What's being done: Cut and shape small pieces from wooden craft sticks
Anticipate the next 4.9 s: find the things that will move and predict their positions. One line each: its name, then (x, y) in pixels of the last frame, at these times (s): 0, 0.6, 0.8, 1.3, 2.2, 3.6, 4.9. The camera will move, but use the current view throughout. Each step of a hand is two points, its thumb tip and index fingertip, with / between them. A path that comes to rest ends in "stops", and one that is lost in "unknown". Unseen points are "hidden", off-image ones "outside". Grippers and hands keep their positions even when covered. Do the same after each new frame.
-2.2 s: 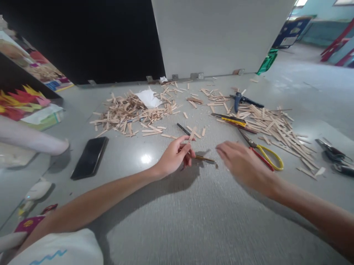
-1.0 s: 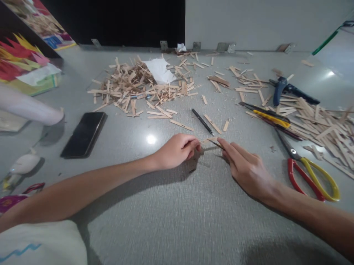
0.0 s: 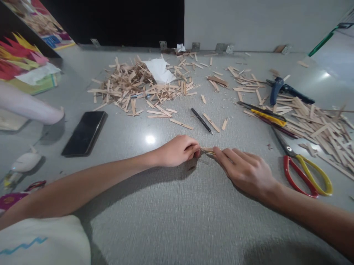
slim yellow and metal utility knife: (210, 154) (211, 154) (209, 154) (209, 153) (210, 152) (213, 154) (226, 172)
right hand: (222, 155)/(214, 151) (222, 155)/(213, 153) (221, 156)/(212, 153) (221, 154)/(212, 153) (222, 151)/(215, 150) (215, 153)/(215, 163) (203, 157)/(207, 163)

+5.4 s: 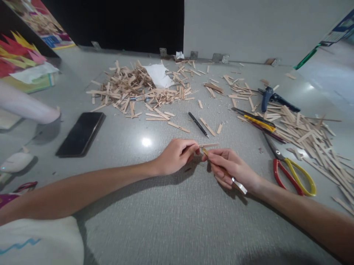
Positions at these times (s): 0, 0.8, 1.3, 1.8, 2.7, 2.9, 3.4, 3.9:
wooden craft stick: (207, 146) (209, 149) (209, 151) (208, 145) (208, 145) (206, 148) (206, 149) (213, 159)
slim yellow and metal utility knife: (223, 172) (209, 159) (222, 185) (222, 185) (219, 139) stops
left hand: (200, 145)/(194, 159) (200, 150)/(194, 162) (199, 150)/(195, 161) (199, 150)/(195, 161) (200, 144)/(197, 158) (201, 146)/(198, 159) (202, 147)/(200, 153) (203, 154)/(199, 163)
right hand: (203, 156)/(204, 163) (206, 163)/(202, 168) (203, 160)/(208, 169) (203, 157)/(207, 169) (216, 148)/(213, 128) (214, 149)/(204, 145) (214, 147)/(209, 147) (214, 154)/(208, 159)

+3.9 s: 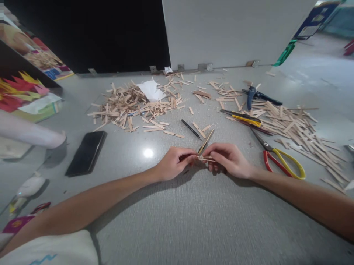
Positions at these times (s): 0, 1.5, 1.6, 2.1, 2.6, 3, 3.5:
wooden craft stick: (206, 159) (205, 163) (204, 162) (198, 154) (196, 161) (198, 160) (200, 156)
left hand: (197, 156)/(196, 165) (199, 160)/(197, 162) (199, 157)/(198, 158) (195, 156)/(198, 159) (195, 166)/(198, 170) (196, 163)/(198, 167) (191, 150)/(193, 151)
right hand: (206, 154)/(203, 160) (204, 146)/(202, 146) (203, 148)/(200, 149) (202, 154)/(195, 156) (202, 165)/(193, 166) (203, 160)/(194, 163) (204, 154)/(199, 155)

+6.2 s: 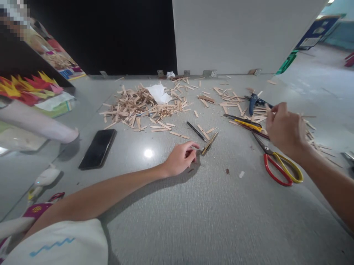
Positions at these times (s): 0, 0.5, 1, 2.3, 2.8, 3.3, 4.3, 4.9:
wooden craft stick: hidden (201, 149) (201, 155) (207, 159) (206, 160) (206, 161) (205, 160) (199, 161)
black pen: (196, 131) (196, 131) (196, 131) (202, 132) (204, 143) (240, 157) (231, 151) (227, 156)
left hand: (195, 151)/(200, 152) (200, 154)/(201, 150) (199, 152)/(198, 153) (196, 155)/(198, 159) (195, 154)/(199, 156) (196, 150)/(200, 153) (200, 159)/(197, 161) (194, 153)/(197, 147)
right hand: (266, 115)/(262, 114) (209, 156)/(201, 154) (205, 157)/(201, 158) (214, 147)/(207, 143) (216, 145)/(208, 142) (226, 146)/(228, 150) (202, 147)/(213, 159) (198, 155)/(212, 162)

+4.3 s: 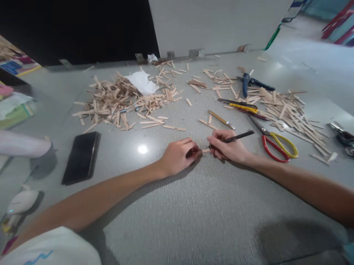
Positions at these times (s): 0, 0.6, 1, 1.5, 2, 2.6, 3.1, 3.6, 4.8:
black pen: (233, 138) (230, 144) stops
left hand: (200, 150)/(197, 153) (193, 145)/(194, 138) (200, 152)/(199, 143) (191, 145)/(199, 144) (196, 147)/(199, 144) stops
right hand: (202, 138)/(214, 148) (198, 147)/(213, 152) (198, 147)/(211, 153) (198, 146)/(212, 153) (197, 147)/(213, 153) (198, 147)/(213, 154) (198, 147)/(213, 153) (201, 142)/(214, 150) (198, 146)/(214, 152)

